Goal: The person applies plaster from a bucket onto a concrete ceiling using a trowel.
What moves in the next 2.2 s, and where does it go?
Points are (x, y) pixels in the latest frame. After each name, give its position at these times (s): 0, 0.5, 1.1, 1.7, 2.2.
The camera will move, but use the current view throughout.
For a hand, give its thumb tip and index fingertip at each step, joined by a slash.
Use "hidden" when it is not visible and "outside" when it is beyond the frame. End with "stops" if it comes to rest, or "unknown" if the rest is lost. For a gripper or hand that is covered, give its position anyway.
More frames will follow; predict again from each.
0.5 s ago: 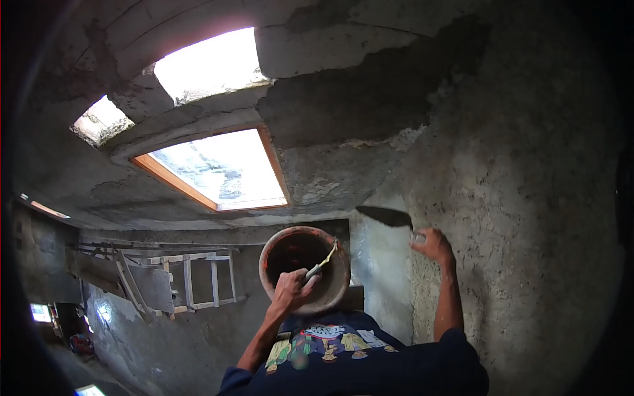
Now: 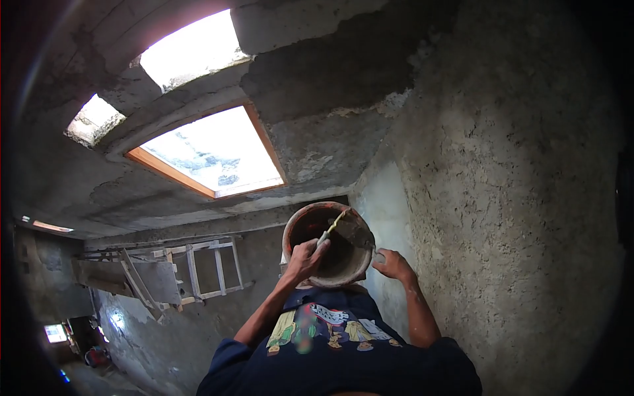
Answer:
metal plastering trowel: (359, 237) (348, 237) (335, 240) (321, 256) (334, 258)
left hand: (328, 241)/(318, 254) (287, 228)/(278, 238) (285, 228)/(277, 236) (285, 237)/(281, 244) (290, 240)/(284, 246)
right hand: (372, 265)/(379, 253) (365, 265)/(371, 249) (353, 244)/(354, 240) (340, 253)/(339, 248) (363, 262)/(357, 251)

